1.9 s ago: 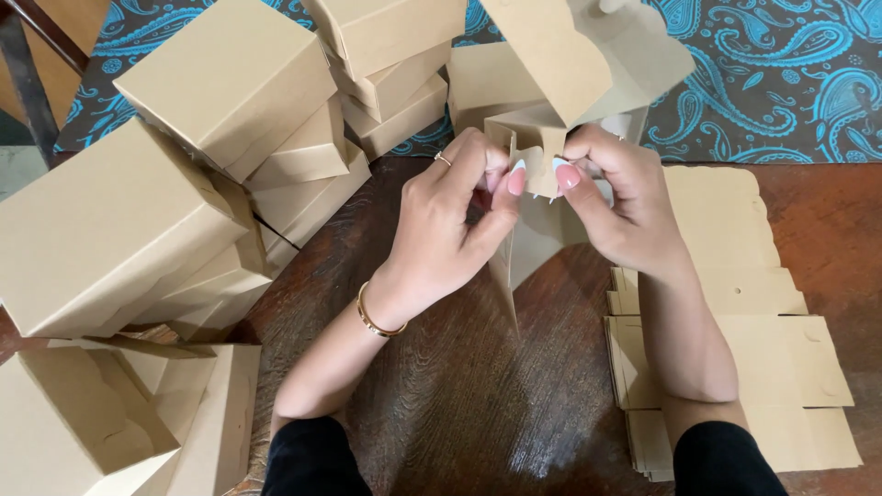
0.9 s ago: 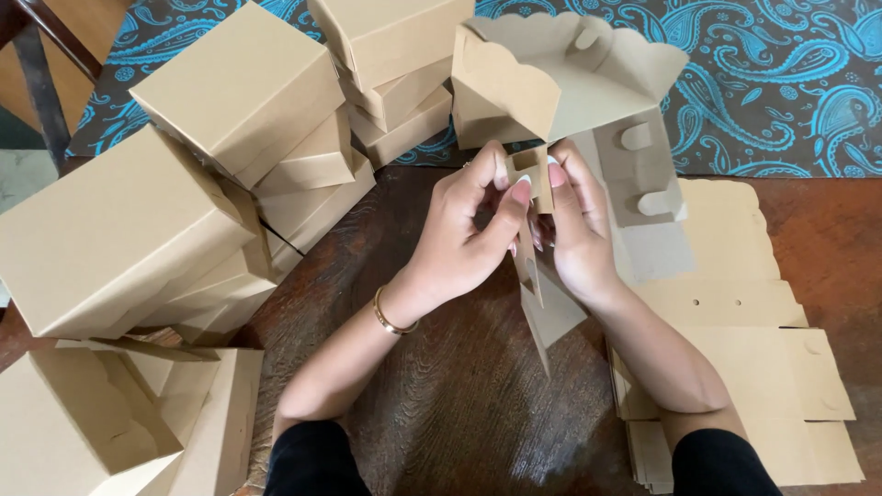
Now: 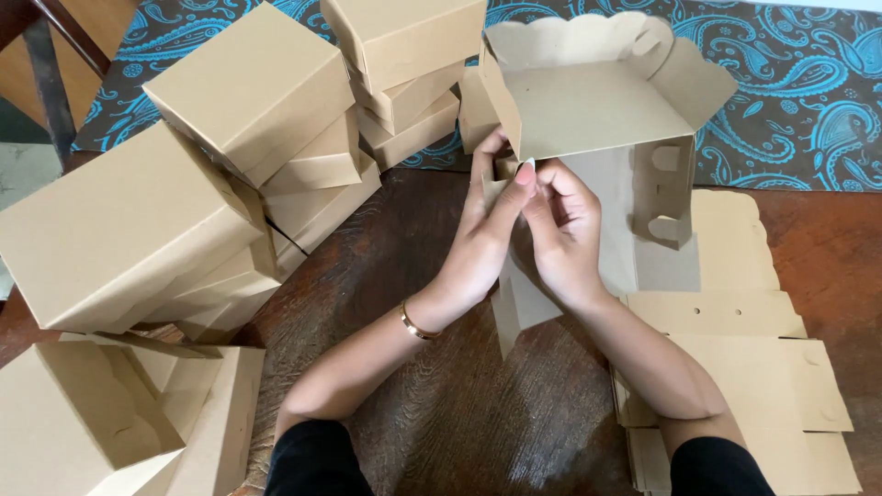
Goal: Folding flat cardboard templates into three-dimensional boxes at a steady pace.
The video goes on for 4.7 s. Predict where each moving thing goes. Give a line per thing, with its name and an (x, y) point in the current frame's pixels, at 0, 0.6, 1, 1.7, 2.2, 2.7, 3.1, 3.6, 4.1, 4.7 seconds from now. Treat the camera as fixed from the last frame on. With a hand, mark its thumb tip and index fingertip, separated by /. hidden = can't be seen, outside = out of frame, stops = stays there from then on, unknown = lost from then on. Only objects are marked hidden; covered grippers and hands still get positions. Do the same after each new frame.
brown cardboard box with scalloped lid: (595, 163) (591, 155) (570, 140) (516, 124) (548, 129) (564, 137) (565, 139) (578, 142) (553, 134) (549, 143)
left hand: (528, 175)/(512, 124) (505, 181)/(509, 128) (498, 155)/(482, 105) (413, 124)/(396, 94) (466, 133)/(467, 103) (468, 136)/(475, 125) (472, 136)/(478, 119) (491, 132)/(500, 105) (463, 112)/(438, 157) (465, 109)/(469, 83)
right hand: (526, 179)/(524, 204) (515, 185)/(513, 180) (513, 180)/(512, 159) (693, 164)/(684, 106) (499, 230)/(511, 164) (495, 213)/(507, 135) (495, 211)/(510, 133) (503, 208)/(517, 132) (503, 237)/(509, 168) (639, 168)/(673, 112)

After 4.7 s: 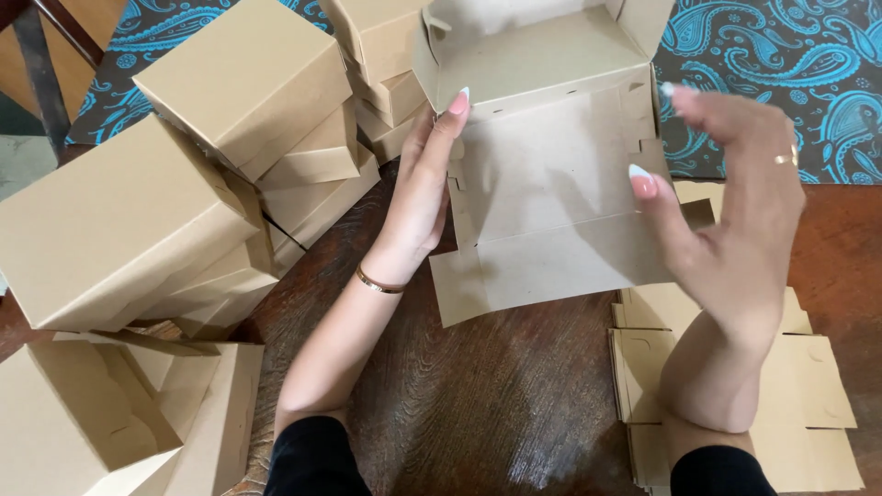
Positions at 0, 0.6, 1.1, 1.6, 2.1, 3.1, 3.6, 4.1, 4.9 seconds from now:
brown cardboard box with scalloped lid: (549, 138) (581, 131) (555, 89) (552, 84) (543, 77) (474, 133) (478, 146) (478, 150) (492, 150)
left hand: (460, 104)/(465, 75) (473, 125)/(421, 41) (613, 270)/(624, 185) (598, 235)/(625, 182) (579, 221)/(579, 144) (538, 171)/(546, 141) (522, 164)/(527, 179) (531, 168)/(536, 180) (544, 183)/(545, 155)
right hand: (642, 166)/(679, 107) (698, 88)/(691, 47) (694, 91)/(690, 73) (716, 85)/(702, 67) (652, 108)/(678, 52) (560, 159)/(568, 160) (557, 156)/(567, 167) (554, 165)/(563, 179) (562, 147)/(576, 161)

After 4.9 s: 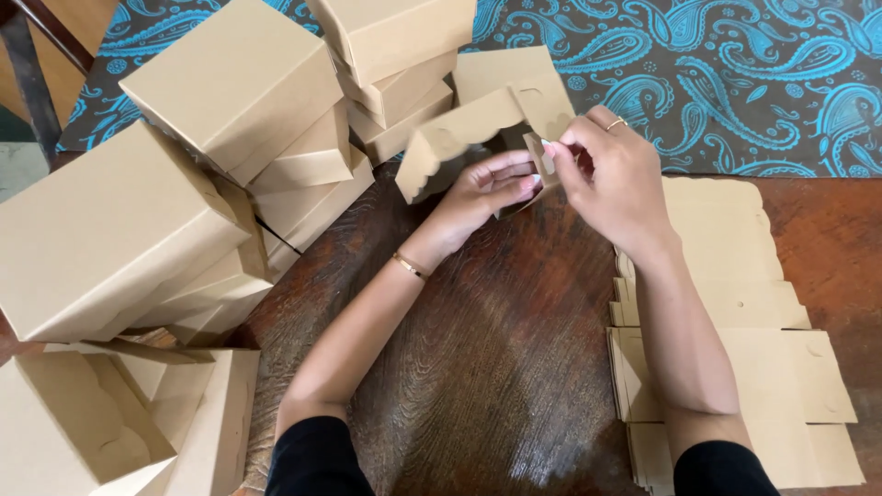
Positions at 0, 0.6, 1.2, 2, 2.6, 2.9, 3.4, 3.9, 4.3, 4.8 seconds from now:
brown cardboard box with scalloped lid: (485, 149) (476, 172) (481, 177) (470, 184) (459, 176) (463, 175) (464, 167) (459, 167) (452, 167) (490, 167)
left hand: (538, 180)/(539, 153) (545, 191)/(542, 167) (538, 182)/(529, 157) (545, 182)/(537, 158) (526, 175)/(528, 154) (528, 172)/(528, 153) (526, 172)/(522, 155) (500, 146)/(503, 140) (490, 151)/(488, 138) (530, 163)/(515, 116)
right hand: (555, 144)/(569, 159) (542, 151)/(551, 163) (542, 147)/(539, 108) (534, 152)/(514, 118) (520, 154)/(515, 123) (521, 155)/(525, 109) (520, 154)/(527, 100) (520, 156)/(535, 94) (510, 161)/(523, 102) (571, 119)/(586, 74)

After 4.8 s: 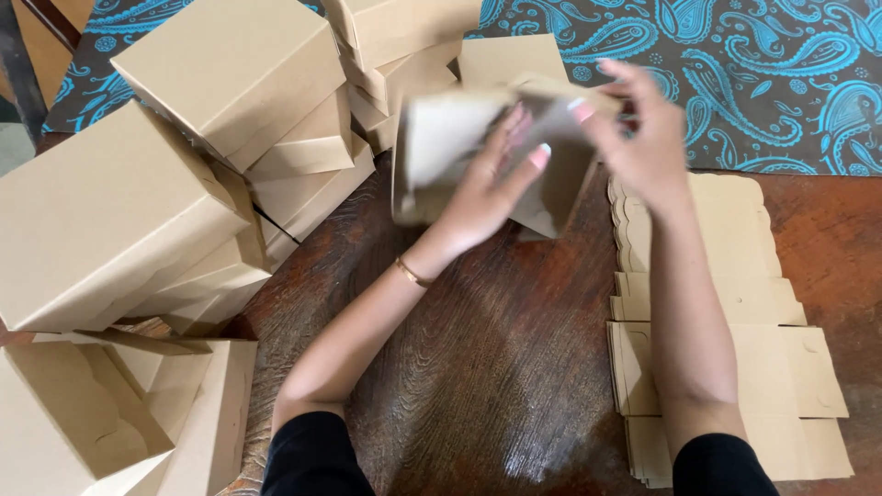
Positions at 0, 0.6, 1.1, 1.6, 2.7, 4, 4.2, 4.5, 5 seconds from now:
brown cardboard box with scalloped lid: (496, 158) (562, 153) (563, 94) (596, 77) (553, 77) (509, 72) (499, 63) (584, 63) (557, 136)
left hand: (538, 156)/(523, 107) (513, 162)/(498, 136) (466, 113)/(477, 56) (483, 105)/(444, 44) (481, 134)/(481, 139) (417, 93)/(423, 108) (410, 83)/(406, 114) (501, 130)/(499, 86) (503, 186)/(491, 193)
right hand: (581, 111)/(597, 65) (639, 102)/(627, 76) (674, 68)/(669, 66) (719, 52)/(718, 61) (648, 76)/(710, 23) (513, 176)/(514, 189) (516, 167)/(527, 184) (537, 138)/(538, 143) (512, 167)/(511, 181)

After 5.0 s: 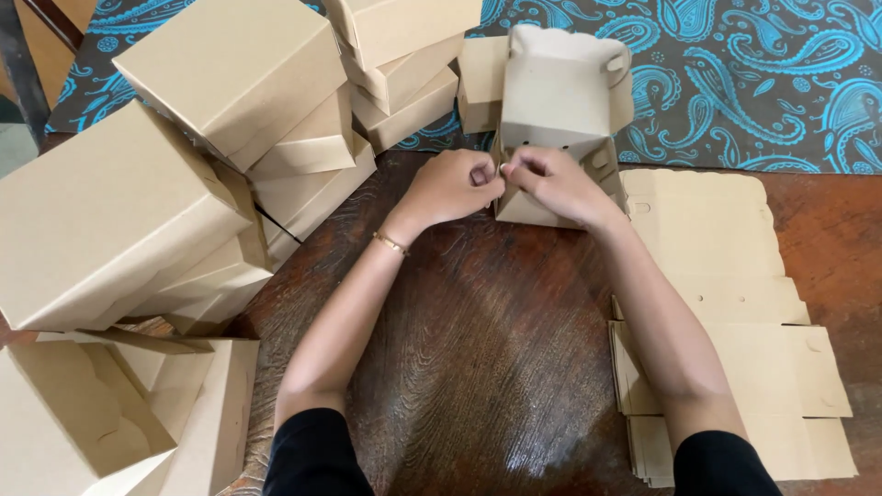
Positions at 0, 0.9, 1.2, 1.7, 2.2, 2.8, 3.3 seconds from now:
left hand: (504, 185)/(492, 192) (488, 172)/(490, 194) (494, 159)/(502, 178) (498, 154)/(505, 174) (498, 151)/(505, 172) (506, 166)/(497, 169) (505, 195)/(488, 179)
right hand: (514, 166)/(512, 180) (518, 178)/(511, 196) (526, 163)/(518, 182) (523, 156)/(527, 182) (518, 153)/(525, 180) (514, 150)/(507, 163) (508, 155)/(502, 144)

